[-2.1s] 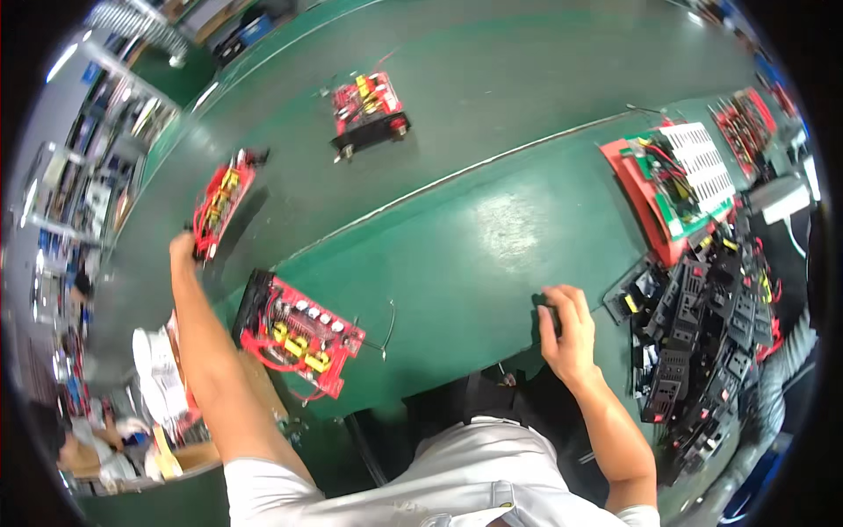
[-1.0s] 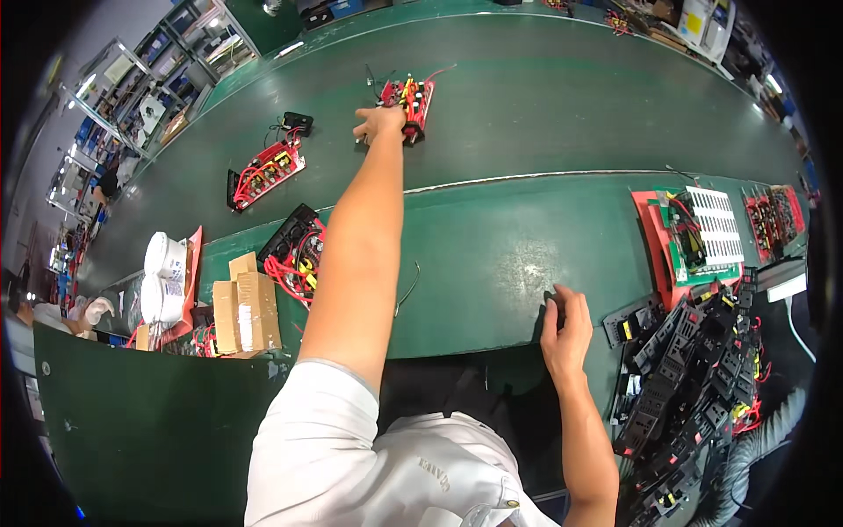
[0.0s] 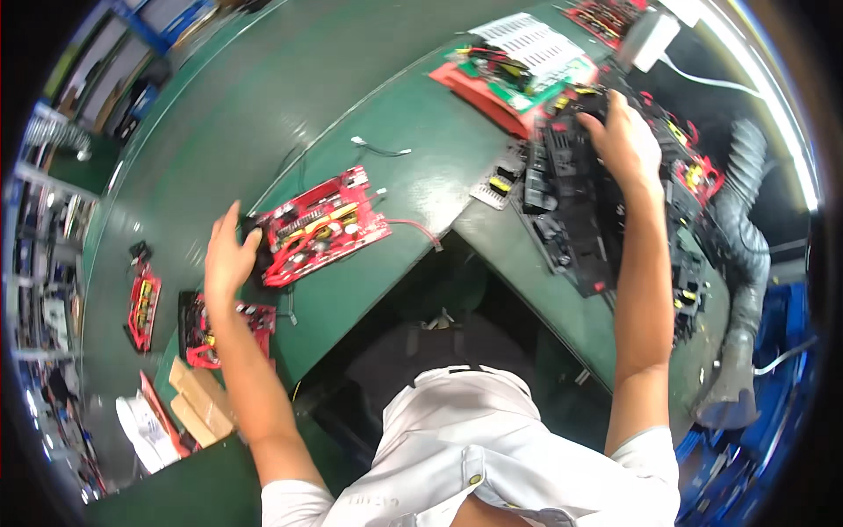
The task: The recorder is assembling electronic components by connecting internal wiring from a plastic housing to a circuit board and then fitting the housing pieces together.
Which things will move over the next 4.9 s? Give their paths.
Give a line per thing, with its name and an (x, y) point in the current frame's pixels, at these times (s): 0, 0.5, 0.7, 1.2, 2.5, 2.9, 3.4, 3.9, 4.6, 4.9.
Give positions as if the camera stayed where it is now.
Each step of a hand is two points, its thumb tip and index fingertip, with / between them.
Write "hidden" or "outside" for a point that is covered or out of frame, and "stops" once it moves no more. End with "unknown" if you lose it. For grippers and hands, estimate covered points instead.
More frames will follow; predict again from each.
black plastic socket panel: hidden (594, 71) (475, 94) (425, 125) (401, 137) (394, 143) (398, 138) (392, 140) stops
left hand: (251, 233)/(235, 201) (369, 175)/(367, 150) (354, 160)/(365, 136) (370, 145)/(365, 146) (373, 150)/(375, 139) (370, 150)/(374, 143) (349, 213)/(365, 187) (339, 118)/(339, 112) (355, 133)/(356, 135) (336, 122)/(346, 126)
right hand: (583, 116)/(613, 97) (609, 83)/(612, 72) (494, 113)/(493, 103) (433, 132)/(436, 104) (398, 146)/(392, 124) (387, 157)/(393, 120) (396, 144)/(390, 129) (387, 153)/(390, 124) stops

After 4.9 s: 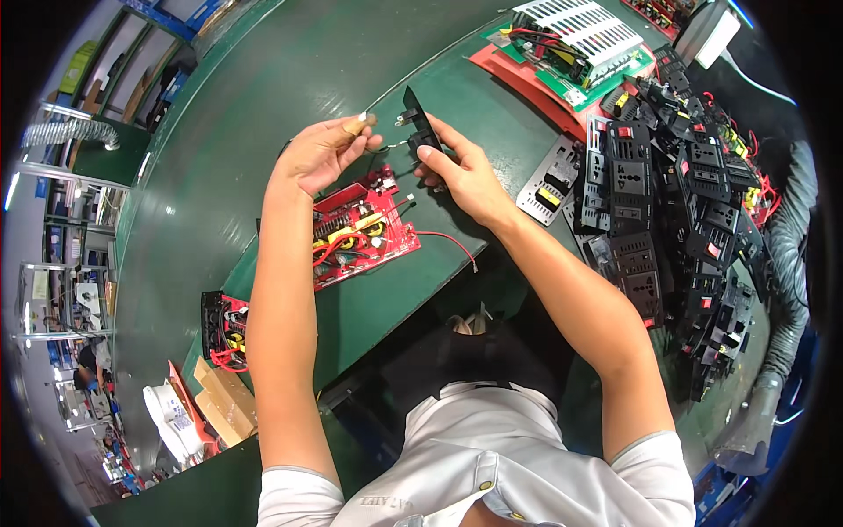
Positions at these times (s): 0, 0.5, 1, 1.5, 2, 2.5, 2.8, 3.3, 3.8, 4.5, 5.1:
black plastic socket panel: (421, 133) (421, 134) (418, 136) (422, 137) (419, 146) (413, 144) (406, 146) (401, 146) (407, 145) (411, 143) (402, 148)
left hand: (359, 115)/(372, 118) (389, 138)/(392, 133) (388, 134)/(384, 132) (317, 138)/(307, 125) (383, 181)/(384, 170) (385, 181)/(388, 170) (383, 177)/(387, 165) (364, 187)/(369, 158) (344, 191)/(343, 178) (340, 172)/(342, 164) (358, 141)/(361, 132)
right hand: (419, 149)/(417, 117) (420, 151)/(416, 121) (415, 152)/(413, 120) (424, 145)/(417, 123) (417, 147)/(402, 138) (407, 158)/(400, 138) (400, 161)/(412, 121) (399, 146)/(393, 132) (404, 144)/(399, 135) (408, 153)/(404, 129) (403, 168)/(408, 120)

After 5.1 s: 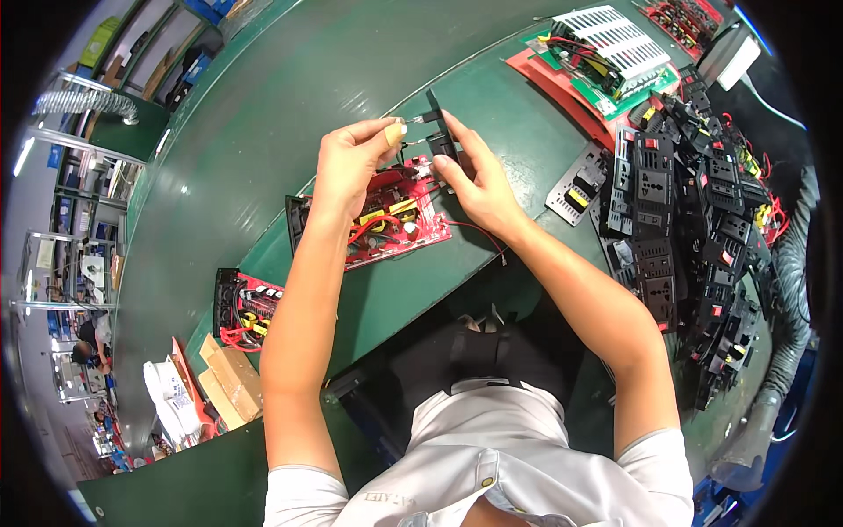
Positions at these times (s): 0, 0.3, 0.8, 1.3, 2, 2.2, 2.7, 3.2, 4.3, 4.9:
black plastic socket panel: (443, 137) (436, 137) (436, 142) (427, 145) (437, 152) stops
left hand: (396, 127)/(398, 120) (402, 135)/(403, 122) (396, 136)/(401, 122) (398, 138)/(393, 137) (418, 198)/(426, 170) (391, 172)/(395, 152) (447, 203)/(459, 147) (470, 209)/(482, 174) (484, 230)/(491, 219) (460, 174)/(463, 161)
right hand: (438, 158)/(445, 112) (431, 164)/(434, 110) (428, 164)/(431, 111) (424, 169)/(428, 113) (470, 243)/(460, 210) (432, 259)/(413, 237) (484, 191)/(485, 187) (512, 252)/(516, 237) (509, 223)/(503, 223) (494, 163)/(488, 164)

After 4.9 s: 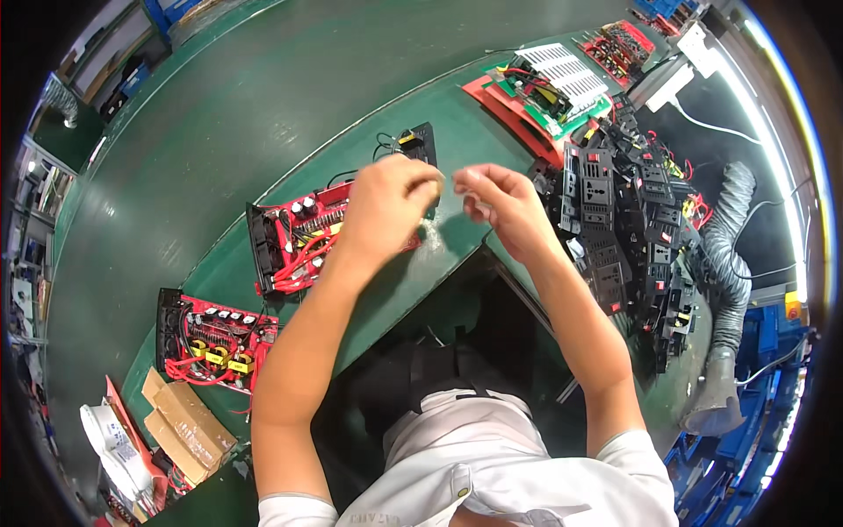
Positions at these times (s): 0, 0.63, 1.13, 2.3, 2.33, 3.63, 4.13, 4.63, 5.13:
left hand: (433, 184)/(434, 173) (399, 196)/(399, 184) (396, 196)/(402, 184) (334, 148)/(392, 135) (336, 147)/(393, 134) (402, 187)/(400, 175) (403, 196)/(400, 186) (399, 198)/(400, 184) (407, 200)/(407, 190)
right hand: (466, 175)/(454, 177) (427, 179)/(422, 162) (428, 183)/(427, 158) (394, 210)/(401, 206) (397, 207)/(403, 205) (434, 180)/(458, 150) (432, 189)/(430, 161) (428, 192)/(425, 161) (425, 203)/(422, 170)

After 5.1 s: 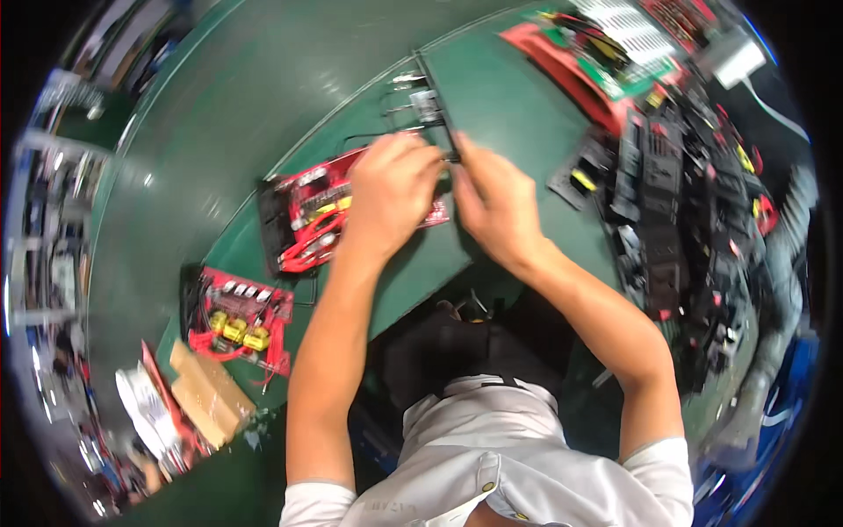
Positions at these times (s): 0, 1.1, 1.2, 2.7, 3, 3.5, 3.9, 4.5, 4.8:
red circuit board with black fan panel and wires: (350, 203) (385, 178) (399, 169) (408, 167) stops
black plastic socket panel: (432, 108) (481, 87) (495, 82) (489, 69) stops
left hand: (441, 164)/(441, 152) (312, 178)/(315, 151) (326, 171)/(329, 144) (362, 135)/(376, 125) (398, 141)/(402, 127) (414, 139)/(420, 130) (401, 111)/(419, 106) (417, 141)/(420, 103) (423, 141)/(418, 102)
right hand: (464, 167)/(460, 129) (504, 124)/(502, 108) (518, 118)/(517, 103) (466, 138)/(458, 131) (435, 104)/(425, 94) (473, 101)/(463, 94) (443, 106)/(440, 104) (429, 109)/(430, 108) (429, 115)/(428, 117)

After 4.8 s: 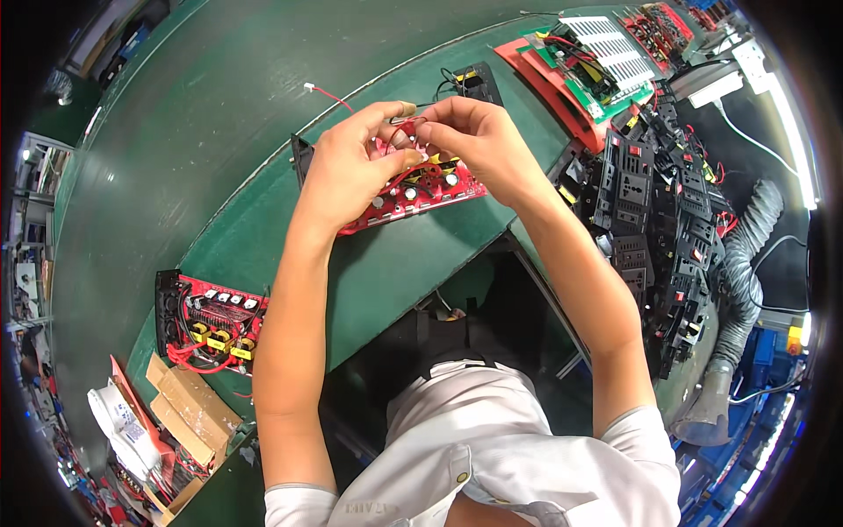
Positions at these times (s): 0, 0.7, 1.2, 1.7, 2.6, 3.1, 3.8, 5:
left hand: (412, 153)/(408, 113) (408, 148)/(389, 101) (424, 191)/(410, 150) (424, 191)/(415, 147) (431, 189)/(421, 151) (437, 182)/(426, 146) (475, 183)/(452, 172) (403, 208)/(396, 178)
right hand: (421, 128)/(418, 129) (435, 122)/(434, 123) (438, 122)/(438, 117) (439, 131)/(438, 123) (439, 134)/(431, 125) (444, 120)/(425, 102) (487, 144)/(490, 142) (426, 173)/(428, 181)

